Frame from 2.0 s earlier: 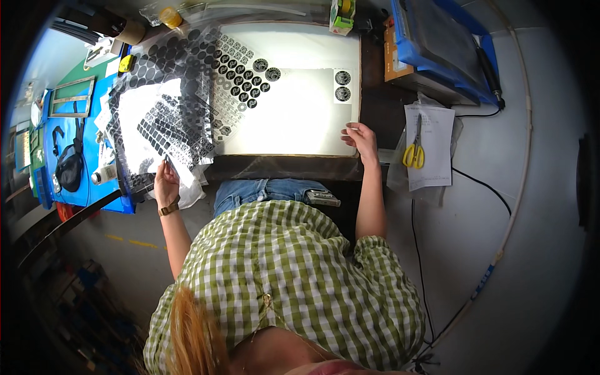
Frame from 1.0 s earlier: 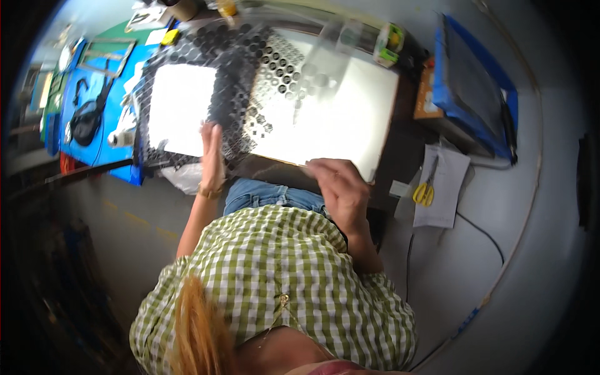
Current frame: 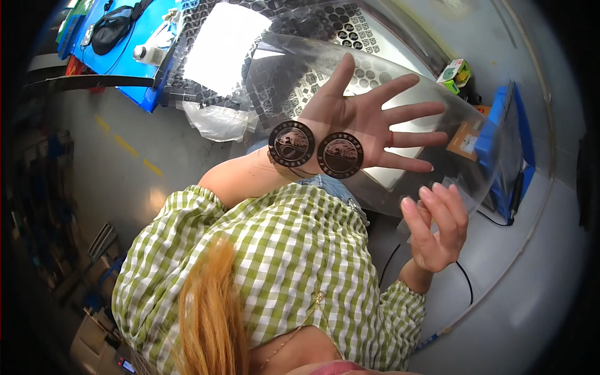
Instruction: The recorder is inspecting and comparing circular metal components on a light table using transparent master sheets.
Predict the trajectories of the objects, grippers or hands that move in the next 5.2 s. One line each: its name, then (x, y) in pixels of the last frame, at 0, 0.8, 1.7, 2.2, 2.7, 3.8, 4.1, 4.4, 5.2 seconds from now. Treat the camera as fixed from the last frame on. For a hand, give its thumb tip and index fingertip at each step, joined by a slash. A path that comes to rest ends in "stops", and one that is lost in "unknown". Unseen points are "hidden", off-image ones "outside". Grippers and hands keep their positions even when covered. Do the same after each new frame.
clear film sheet with two round logos: (366, 131) (351, 130) (362, 127) (470, 158) (447, 158) (391, 125) (366, 111) (375, 114) (392, 114)
clear film sheet with mixed black labels: (298, 58) (298, 58) (298, 58) (298, 58) (309, 66) (256, 55) (257, 55) (331, 97) (361, 82)
left hand: (352, 52)/(426, 79) (338, 55)/(411, 81) (359, 62)/(418, 87) (282, 102)/(278, 93) (264, 84)/(225, 71) (216, 53)/(219, 36) (231, 60)/(237, 24) (306, 117)/(330, 63) (295, 77)/(291, 43)
right hand: (419, 202)/(407, 203) (433, 198)/(422, 197) (462, 189)/(454, 178) (509, 201)/(510, 194) (486, 216)/(489, 211) (447, 170)/(448, 165) (421, 148)/(421, 143) (418, 144)/(427, 143) (414, 155)/(415, 152)

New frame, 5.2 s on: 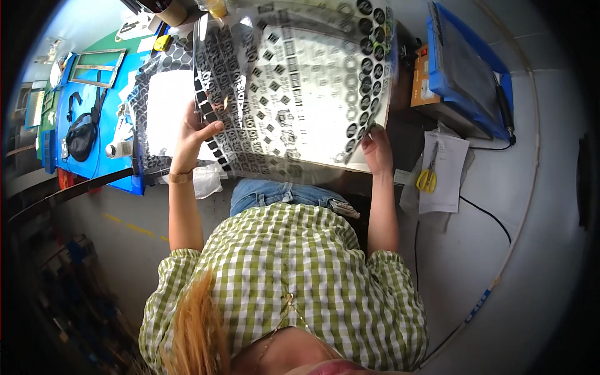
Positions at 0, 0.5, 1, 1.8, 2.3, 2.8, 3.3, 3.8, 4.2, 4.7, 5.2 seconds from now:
clear film sheet with mixed black labels: (291, 94) (294, 108) (292, 123) (299, 114) (210, 129) (188, 96) (166, 80) (165, 79) (157, 86) (163, 92) (193, 94)
clear film sheet with rows of round logos: hidden hidden hidden (202, 95) (216, 90) (228, 85) (239, 82) (243, 76) (240, 83) (219, 76) (210, 6)
left hand: (223, 122)/(211, 96) (235, 131)/(214, 112) (224, 139)/(222, 129) (251, 152)/(250, 145) (194, 187)/(194, 183) (168, 143)/(171, 139) (157, 121)/(160, 112) (128, 138)/(126, 131) (137, 136)/(135, 130) (162, 151)/(161, 141) (206, 147)/(214, 141)
right hand: (374, 131)/(373, 128) (363, 148)/(363, 146) (365, 155)/(365, 153) (387, 147)/(387, 141) (302, 101)/(299, 95) (276, 84)/(278, 88) (260, 124)/(287, 112) (281, 107)/(282, 105) (323, 95)/(321, 94) outside outside

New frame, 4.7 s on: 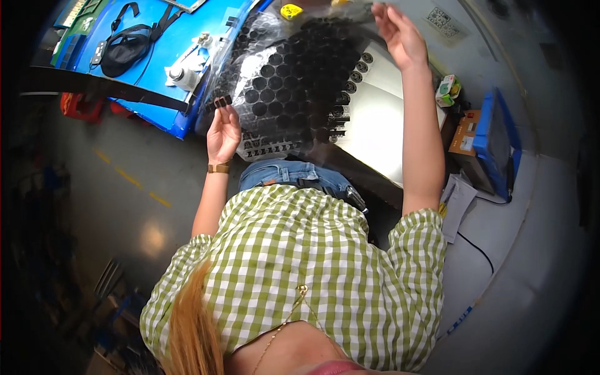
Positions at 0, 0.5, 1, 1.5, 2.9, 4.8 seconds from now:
clear film sheet with mixed black labels: (239, 61) (262, 70) (272, 66) (267, 70) (261, 58) (275, 64)
clear film sheet with rows of round logos: (295, 66) (314, 1) outside (341, 3) (433, 52) (468, 90)
stack of black-printed film sheets: (295, 98) (295, 98) (295, 98) (295, 98) (295, 98) (293, 82)
left hand: (215, 113)/(218, 103) (255, 121)/(264, 119) (256, 117)/(262, 118) (252, 121)/(258, 123) (261, 99)/(270, 93) (327, 145)/(339, 127)
right hand: (391, 12)/(384, 5) outside outside outside unknown

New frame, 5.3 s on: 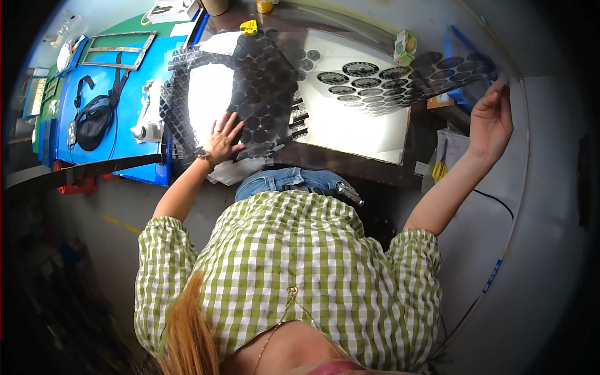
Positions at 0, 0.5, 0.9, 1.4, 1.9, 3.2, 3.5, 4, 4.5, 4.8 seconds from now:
clear film sheet with rows of round logos: (403, 82) (399, 63) (398, 75) (328, 112) (331, 119) (337, 112) (338, 113) (344, 114) (363, 127) (363, 126)
left hand: (242, 147)/(242, 122) (326, 165)/(341, 146) (283, 163)/(299, 148) (272, 136)/(283, 137) (277, 149)/(276, 141) (281, 132)/(287, 123) (281, 133)/(286, 123) (280, 145)/(289, 144) (312, 166)/(327, 138) (289, 147)/(308, 134)
right hand: (507, 101)/(506, 78) (505, 89)/(504, 68) (492, 123)/(488, 104) (363, 173)/(358, 167) (353, 177)/(347, 173) (364, 174)/(357, 173) (364, 174)/(357, 174) (369, 170)/(363, 170) (368, 155)/(361, 151) (373, 170)/(370, 156)

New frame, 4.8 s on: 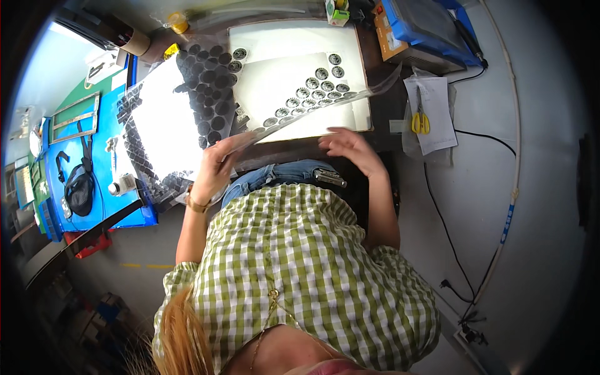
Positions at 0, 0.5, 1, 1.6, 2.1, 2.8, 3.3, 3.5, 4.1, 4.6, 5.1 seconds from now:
clear film sheet with rows of round logos: (305, 105) (254, 150) (234, 164) (233, 110) (238, 107) (262, 98) (278, 99) (283, 105) (284, 108) stops
left hand: (239, 152)/(251, 134) (197, 191)/(197, 192) (150, 228)/(157, 227) (124, 160)/(130, 145) (124, 158)/(128, 143) (151, 138)/(156, 125) (203, 102)/(206, 99) (208, 107)/(208, 108) (210, 129)/(208, 128) stops
right hand: (335, 144)/(330, 131) (351, 106)/(352, 81) (306, 111)/(293, 92) (351, 96)/(345, 96) (374, 102)/(366, 99) (376, 76)/(369, 73) (355, 99)/(354, 98) (357, 107)/(357, 107) (363, 110)/(365, 110) stops

